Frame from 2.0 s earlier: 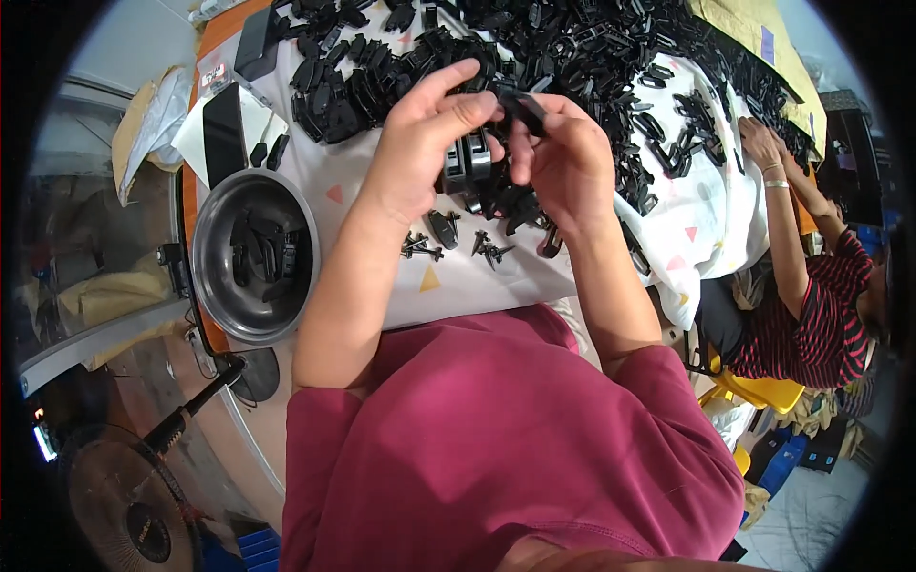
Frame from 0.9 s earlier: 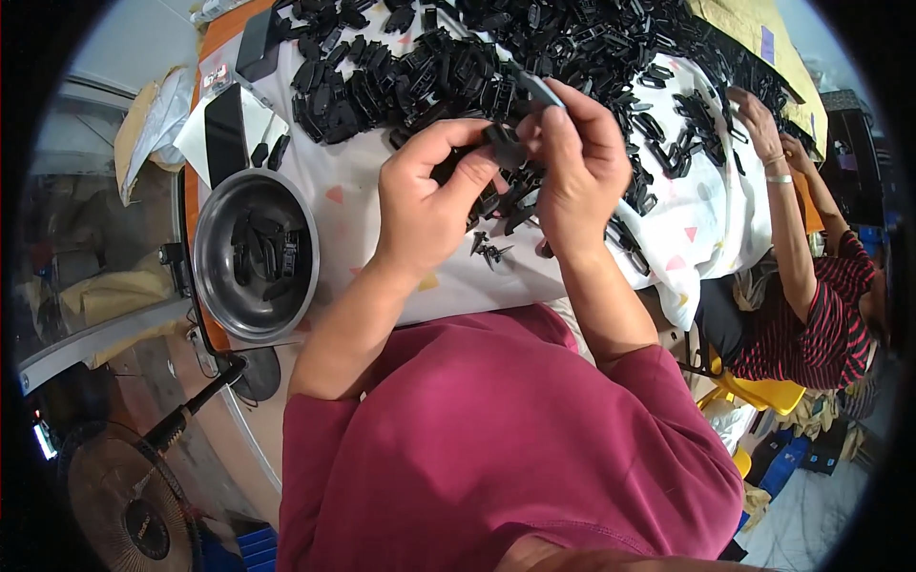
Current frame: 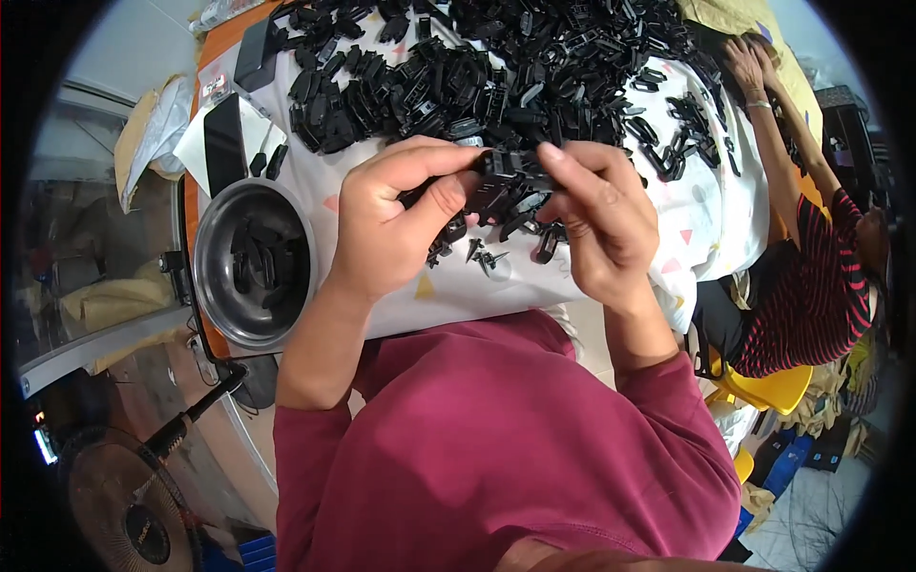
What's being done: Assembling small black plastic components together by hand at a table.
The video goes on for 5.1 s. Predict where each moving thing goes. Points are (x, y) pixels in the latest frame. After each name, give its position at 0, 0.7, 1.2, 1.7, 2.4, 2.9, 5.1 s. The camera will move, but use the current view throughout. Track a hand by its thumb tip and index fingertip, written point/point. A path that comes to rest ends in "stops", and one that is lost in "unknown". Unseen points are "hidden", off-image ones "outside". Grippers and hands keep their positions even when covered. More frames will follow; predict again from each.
black plastic clip base: (494, 166) (471, 165) (320, 232) hidden hidden hidden hidden
black plastic clip cover: (532, 167) (489, 169) (329, 228) hidden hidden hidden hidden
black plastic clip base: hidden hidden hidden hidden (484, 113) (481, 141) (473, 148)
black plastic clip cover: hidden hidden hidden hidden (520, 120) (506, 146) (494, 149)
left hand: (466, 181)/(481, 157) (481, 168)/(483, 141) (320, 237)/(312, 209) (453, 158)/(446, 149) (490, 129)/(479, 87) (490, 160)/(483, 125) (482, 159)/(480, 122)
right hand: (569, 194)/(545, 155) (530, 191)/(510, 168) (479, 205)/(479, 181) (529, 78)/(528, 65) (541, 118)/(524, 104) (510, 141)/(510, 148) (514, 129)/(520, 148)

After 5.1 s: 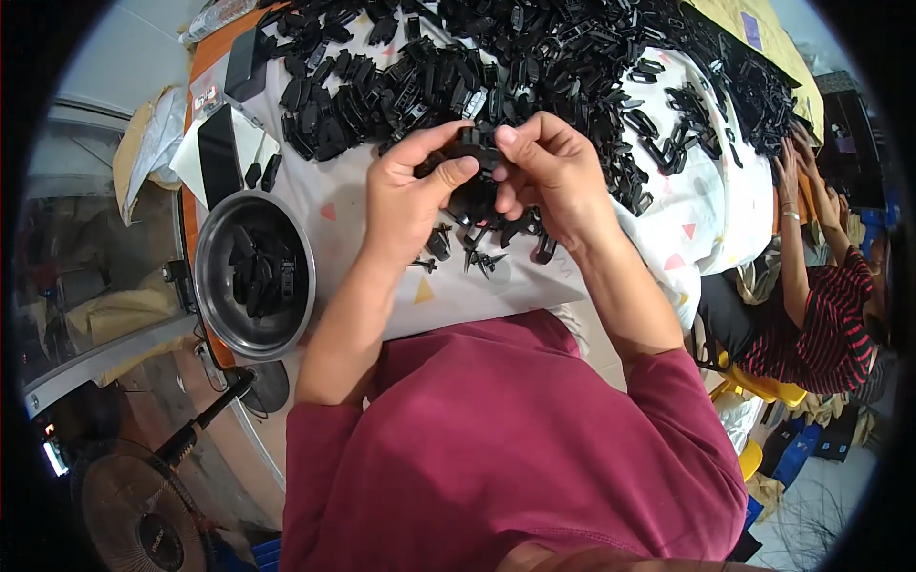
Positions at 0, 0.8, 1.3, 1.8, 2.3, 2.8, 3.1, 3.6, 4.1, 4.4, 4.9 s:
black plastic clip base: (464, 152) hidden hidden hidden (443, 214) (455, 234) hidden hidden hidden hidden hidden
black plastic clip base: hidden hidden (500, 150) (481, 150) (469, 154) (470, 167) (239, 260) hidden hidden hidden hidden
black plastic clip cover: hidden hidden (527, 153) (495, 149) (485, 158) (491, 165) (243, 251) hidden hidden hidden hidden
black plastic clip base: hidden hidden hidden hidden hidden hidden hidden hidden (464, 180) (476, 192) (502, 195)
black plastic clip cover: hidden hidden hidden hidden hidden hidden hidden (542, 148) (489, 176) (501, 191) (528, 197)
left hand: (473, 163)/(470, 124) (479, 139)/(466, 127) (505, 168)/(504, 133) (475, 161)/(477, 142) (444, 139)/(464, 137) (447, 166)/(465, 153) (263, 242)/(245, 238) (449, 172)/(447, 166) (475, 202)/(466, 160) (478, 207)/(470, 172) (506, 214)/(498, 181)
right hand: (504, 131)/(512, 149) (553, 132)/(572, 130) (543, 148)/(534, 142) (509, 152)/(512, 142) (490, 166)/(496, 174) (496, 187)/(492, 171) (597, 151)/(599, 134) (553, 136)/(557, 115) (501, 194)/(495, 160) (526, 208)/(511, 173) (555, 211)/(543, 178)

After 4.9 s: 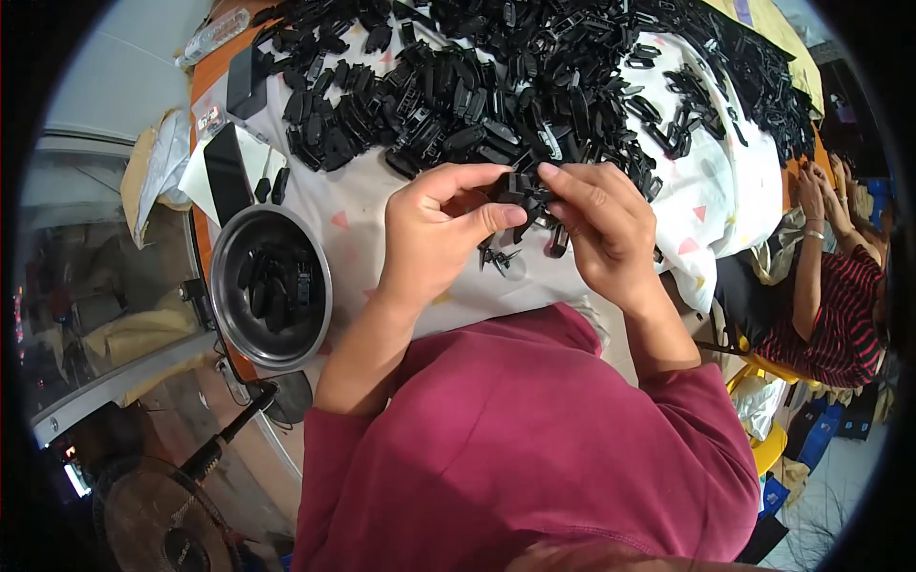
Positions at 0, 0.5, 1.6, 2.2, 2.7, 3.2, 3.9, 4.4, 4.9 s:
black plastic clip cover: (537, 190) (508, 193) hidden hidden hidden hidden hidden hidden hidden
black plastic clip base: hidden hidden (490, 134) (510, 140) (506, 169) hidden hidden hidden hidden
black plastic clip cover: hidden hidden (516, 140) (532, 142) (523, 171) hidden hidden hidden hidden
black plastic clip base: hidden hidden hidden hidden hidden hidden hidden (502, 135) (492, 155)
black plastic clip cover: hidden hidden hidden hidden hidden hidden hidden (528, 134) (513, 155)
left hand: (516, 208)/(505, 176) (504, 208)/(495, 173) (494, 150)/(498, 120) (511, 160)/(505, 120) (490, 153)/(500, 142) (463, 119)/(454, 107) (477, 136)/(476, 132) (506, 155)/(496, 123) (492, 169)/(491, 140)
right hand: (564, 202)/(550, 170) (525, 221)/(520, 186) (524, 147)/(527, 129) (557, 155)/(538, 125) (518, 194)/(520, 174) (583, 118)/(594, 115) (512, 119)/(521, 107) (551, 143)/(539, 108) (540, 177)/(521, 142)

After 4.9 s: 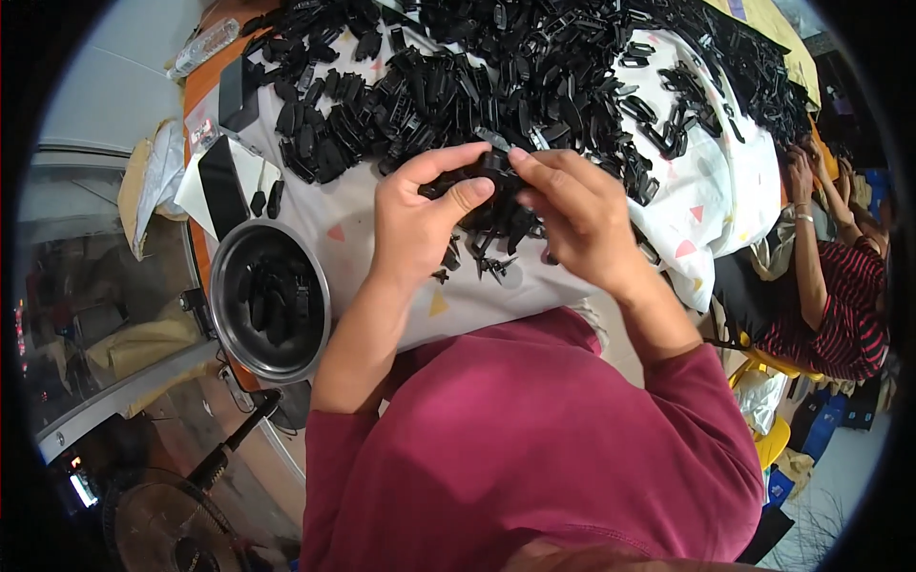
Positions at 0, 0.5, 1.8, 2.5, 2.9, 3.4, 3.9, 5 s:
black plastic clip base: (485, 166) (441, 216) hidden hidden hidden hidden hidden hidden
black plastic clip cover: (507, 166) (459, 214) hidden hidden hidden hidden hidden hidden
black plastic clip base: hidden hidden (497, 93) (512, 141) (495, 174) hidden hidden hidden
black plastic clip cover: hidden hidden (532, 99) (531, 143) (515, 176) hidden hidden hidden
black plastic clip base: hidden hidden hidden hidden hidden hidden (514, 107) (508, 141)
black plastic clip cover: hidden hidden hidden hidden hidden (523, 69) (540, 106) (529, 141)
left hand: (486, 181)/(484, 150) (411, 214)/(432, 190) (493, 111)/(478, 99) (511, 153)/(503, 129) (468, 155)/(480, 146) (480, 113)/(463, 111) (517, 123)/(504, 96) (510, 151)/(503, 118)
right hand: (535, 187)/(514, 153) (471, 231)/(472, 217) (543, 109)/(533, 81) (532, 135)/(532, 143) (499, 183)/(499, 172) (538, 76)/(538, 64) (546, 130)/(554, 113) (564, 165)/(541, 130)

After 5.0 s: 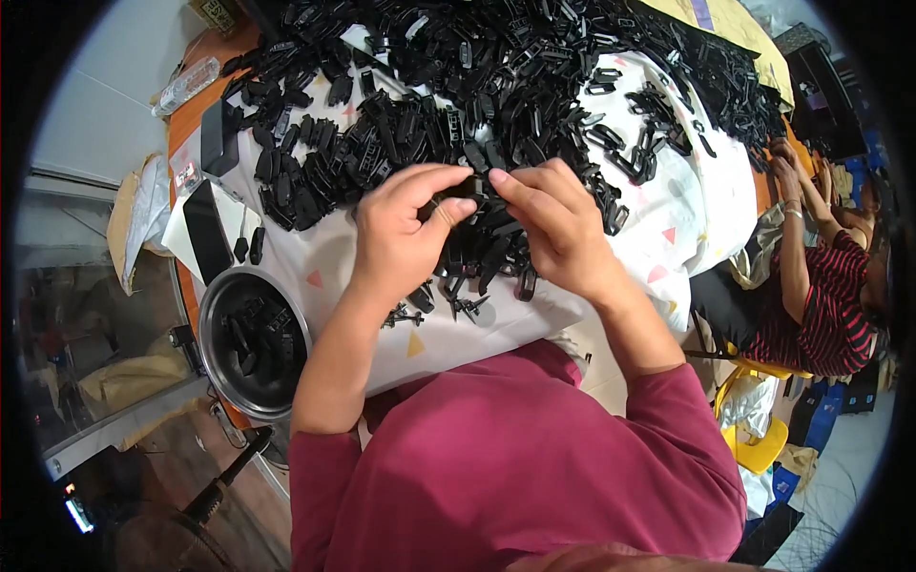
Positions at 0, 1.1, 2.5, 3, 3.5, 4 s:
black plastic clip base: (469, 189) (442, 224) hidden hidden hidden hidden
black plastic clip cover: (490, 187) (450, 216) hidden hidden hidden hidden
black plastic clip base: hidden hidden (418, 179) (428, 179) (430, 175) (444, 185)
left hand: (471, 198)/(464, 166) (423, 203)/(430, 197) (434, 187)/(414, 175) (440, 191)/(431, 165) (446, 186)/(438, 164) (451, 201)/(442, 172)
right hand: (526, 207)/(499, 177) (487, 203)/(488, 196) (515, 138)/(504, 126) (508, 129)/(504, 116) (462, 195)/(454, 155) (480, 193)/(465, 162)

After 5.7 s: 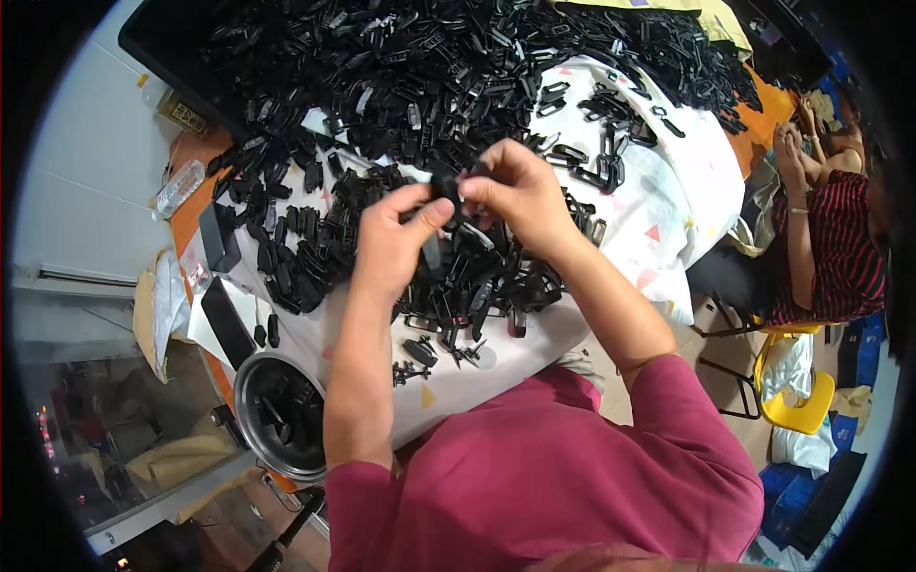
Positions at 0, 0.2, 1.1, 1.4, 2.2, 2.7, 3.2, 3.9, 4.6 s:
black plastic clip base: (431, 255) (432, 268) (421, 331) hidden hidden hidden hidden hidden hidden
black plastic clip base: (438, 194) (438, 203) (421, 274) (269, 411) hidden hidden hidden hidden hidden
black plastic clip cover: (457, 184) (458, 198) (438, 266) (270, 404) hidden hidden hidden hidden hidden
black plastic clip base: hidden hidden hidden hidden (432, 201) (425, 242) (432, 249) (429, 256) (439, 196)
black plastic clip cover: hidden hidden hidden hidden (492, 164) (470, 210) (451, 242) (441, 250) (451, 194)
left hand: (451, 205)/(451, 196) (432, 214)/(428, 187) (404, 272)/(416, 248) (283, 394)/(262, 383) (422, 215)/(420, 205) (425, 253)/(408, 219) (437, 266)/(421, 232) (443, 265)/(423, 234) (428, 198)/(428, 189)
right hand: (463, 184)/(478, 179) (469, 210)/(463, 185) (447, 284)/(442, 260) (486, 235)/(480, 208) (496, 173)/(495, 164) (474, 220)/(459, 175) (457, 214)/(457, 226) (451, 249)/(447, 241) (460, 191)/(453, 189)

